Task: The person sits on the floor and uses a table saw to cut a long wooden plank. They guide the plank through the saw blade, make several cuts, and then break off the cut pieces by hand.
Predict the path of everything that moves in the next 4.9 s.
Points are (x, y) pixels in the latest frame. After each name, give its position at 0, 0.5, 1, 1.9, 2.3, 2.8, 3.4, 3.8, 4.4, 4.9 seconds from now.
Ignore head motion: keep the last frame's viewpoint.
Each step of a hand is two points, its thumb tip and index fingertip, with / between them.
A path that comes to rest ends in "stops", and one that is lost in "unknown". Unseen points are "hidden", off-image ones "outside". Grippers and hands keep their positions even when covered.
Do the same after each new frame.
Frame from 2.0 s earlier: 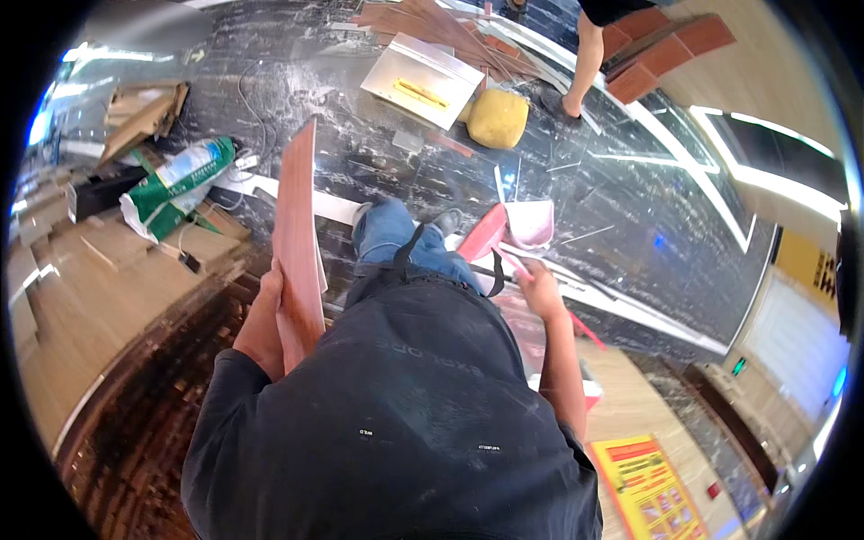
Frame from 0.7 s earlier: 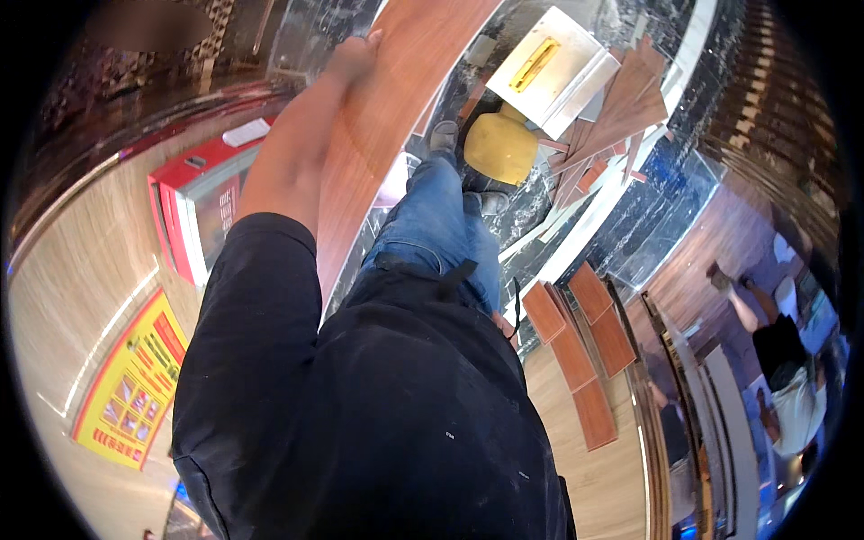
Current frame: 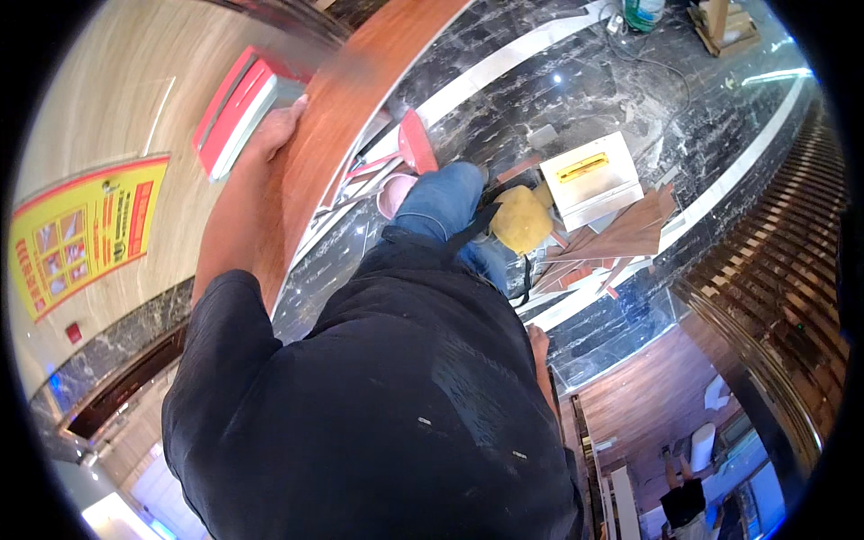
long wood-grain plank: (331, 128) (316, 172) (379, 165) (471, 132) (464, 139) (458, 145) (453, 143) (469, 132) (492, 117) (493, 112)
short wood-grain plank: hidden hidden (378, 224) (432, 118) (430, 120) (425, 127) hidden hidden (467, 96) (475, 96)
table saw with yellow dust container: (583, 186) (583, 186) (583, 186) (583, 181) (591, 176) (597, 173) (597, 173) (597, 173) (625, 149) (628, 157)
bunch of small grey offcuts: hidden hidden hidden hidden hidden (544, 230) (563, 244) (570, 262) stops
left hand: (303, 99)/(298, 113) (288, 137)/(282, 154) (356, 139)/(340, 152) (428, 132)/(416, 137) (431, 135)/(418, 140) (426, 144)/(414, 148) (416, 147)/(405, 151) unknown
right hand: (532, 325)/(528, 330) (526, 400)/(522, 403) (492, 320)/(490, 322) (559, 214)/(584, 218) (586, 204)/(611, 207) (551, 214)/(563, 207) (548, 257)/(551, 247) (553, 269)/(559, 264) (624, 172)/(614, 166) (631, 195)/(626, 190)

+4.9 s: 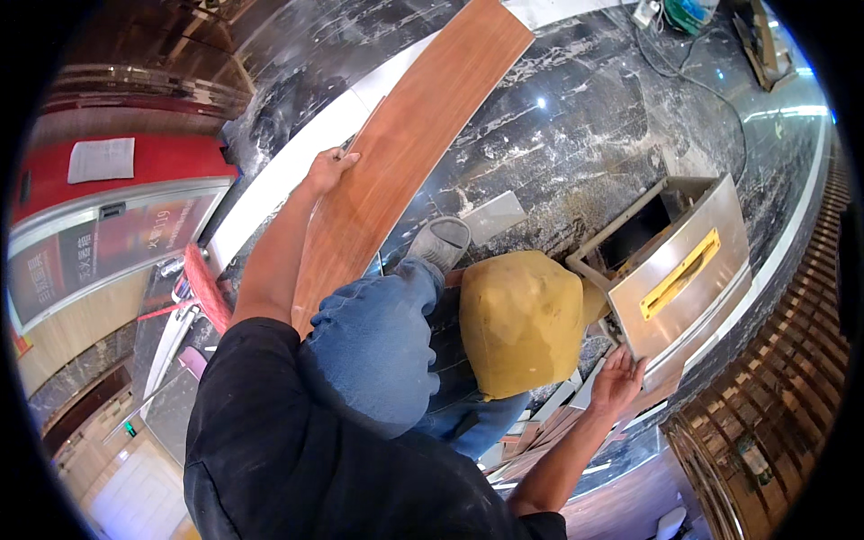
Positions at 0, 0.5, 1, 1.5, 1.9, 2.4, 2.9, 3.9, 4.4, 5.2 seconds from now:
long wood-grain plank: (382, 169) (385, 168) (453, 98) stops
short wood-grain plank: (362, 132) (370, 128) (329, 112) (698, 375) (735, 152) (685, 161) (690, 160) (688, 165) (684, 171) (677, 175)
left hand: (357, 155)/(348, 166) (351, 150)/(355, 159) (241, 101)/(245, 96) (655, 367)/(652, 367) (706, 200)/(707, 158) (682, 192)/(681, 183) (684, 186)/(682, 177) (687, 196)/(684, 184) (681, 201)/(678, 190) (670, 209)/(666, 195)
right hand: (648, 360)/(639, 344) (599, 399)/(587, 390) (607, 427)/(608, 413) (683, 444)/(697, 412) (724, 371)/(735, 360) (679, 358)/(665, 357) stops

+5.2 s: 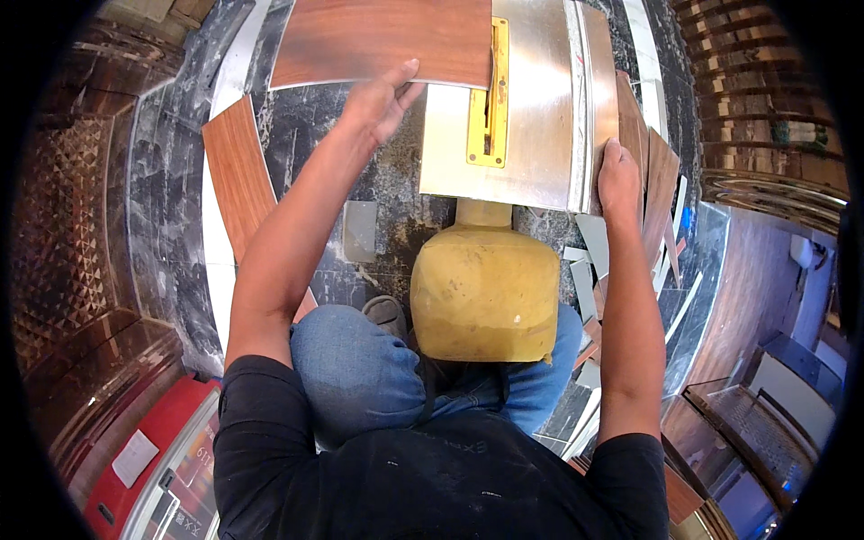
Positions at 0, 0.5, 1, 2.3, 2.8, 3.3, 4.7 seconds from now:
short wood-grain plank: (386, 38) (384, 49) (383, 59) (382, 83) (380, 92) (380, 96) (383, 103)
left hand: (416, 63)/(409, 57) (414, 77)/(408, 73) (412, 90)/(405, 82) (411, 118)/(405, 109) (409, 129)/(405, 121) (407, 134)/(405, 127) (411, 139)/(408, 130)

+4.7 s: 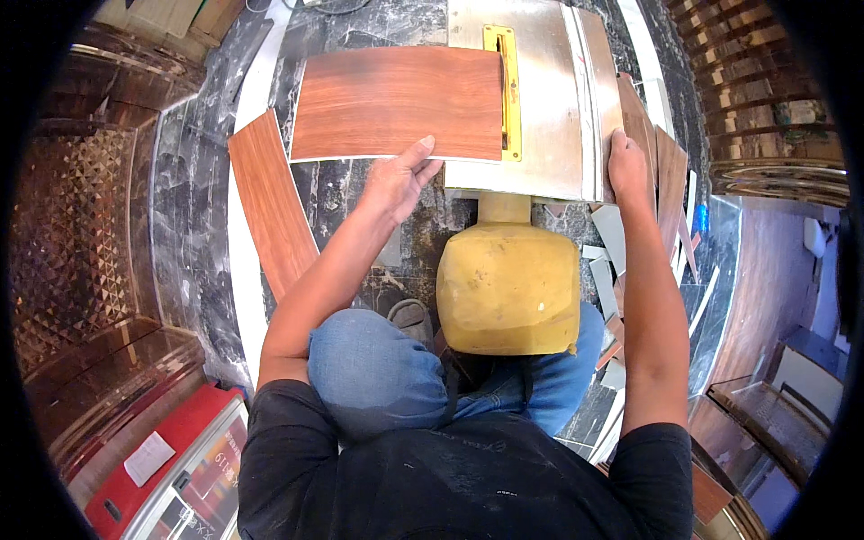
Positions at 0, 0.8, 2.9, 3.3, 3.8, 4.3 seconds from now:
long wood-grain plank: (278, 223) (278, 223) (72, 405) hidden hidden outside
short wood-grain plank: (400, 104) (268, 276) (231, 331) stops
left hand: (427, 139)/(423, 132) (283, 275)/(284, 269) unknown
right hand: (618, 130)/(613, 144) (639, 123)/(640, 135) (624, 283)/(616, 274) (587, 383)/(572, 382) (717, 383)/(715, 318) (788, 229)/(778, 192)

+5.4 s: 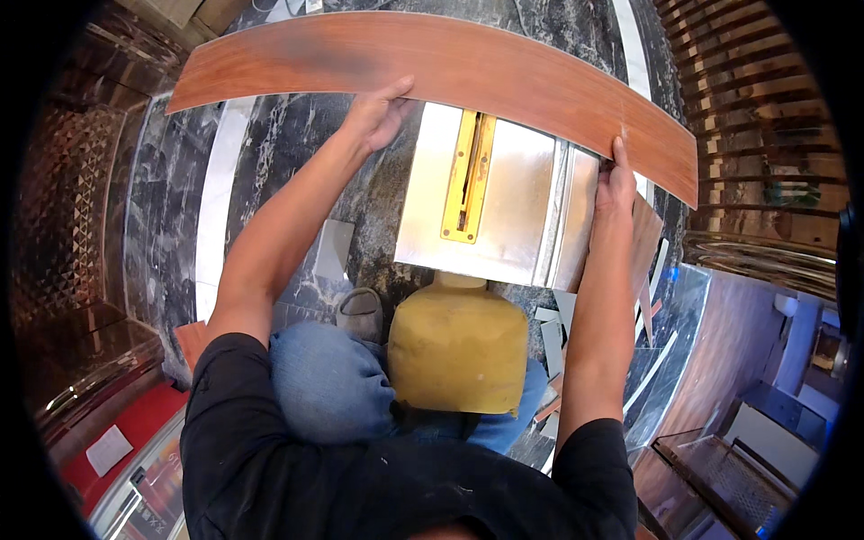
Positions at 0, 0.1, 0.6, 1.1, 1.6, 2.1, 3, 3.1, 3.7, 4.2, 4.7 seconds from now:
long wood-grain plank: (452, 61) (449, 59) (454, 67) (448, 80) (442, 87) (446, 93) (442, 118) (443, 118) (442, 122) (443, 53) (445, 70)
left hand: (409, 78)/(408, 68) (414, 80)/(414, 70) (417, 85)/(411, 72) (416, 88)/(410, 74) (412, 92)/(406, 79) (411, 116)/(404, 100) (405, 147)/(401, 135) (405, 150)/(401, 136) (401, 152)/(397, 136) (408, 75)/(407, 63) (404, 89)/(403, 79)
right hand: (619, 142)/(618, 136) (615, 141)/(614, 136) (613, 146)/(609, 145) (615, 147)/(611, 147) (615, 150)/(611, 149) (613, 173)/(611, 171) (611, 201)/(609, 199) (611, 201)/(609, 200) (612, 205)/(610, 200) (606, 133)/(606, 137) (607, 144)/(604, 149)

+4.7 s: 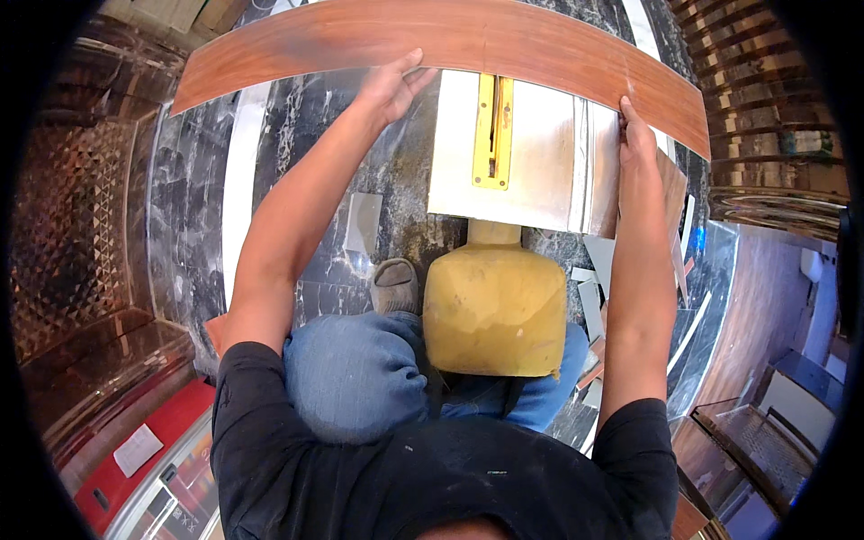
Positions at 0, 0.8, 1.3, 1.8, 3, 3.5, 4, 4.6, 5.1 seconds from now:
long wood-grain plank: (456, 32) (453, 34) (459, 52) (454, 72) (458, 82) (465, 27) (455, 29) (446, 33) (447, 52)
left hand: (419, 52)/(417, 44) (416, 53)/(416, 46) (412, 77)/(410, 71) (407, 100)/(408, 91) (405, 113)/(408, 105) (415, 48)/(410, 39) (390, 48)/(386, 40) (382, 52)/(381, 46) (378, 74)/(378, 70)
right hand: (623, 94)/(620, 99) (621, 104)/(619, 105) (622, 121)/(617, 123) (622, 140)/(615, 141) (622, 155)/(617, 154) (619, 92)/(617, 95) (617, 97)/(613, 98) (617, 102)/(613, 101) (619, 124)/(615, 121)

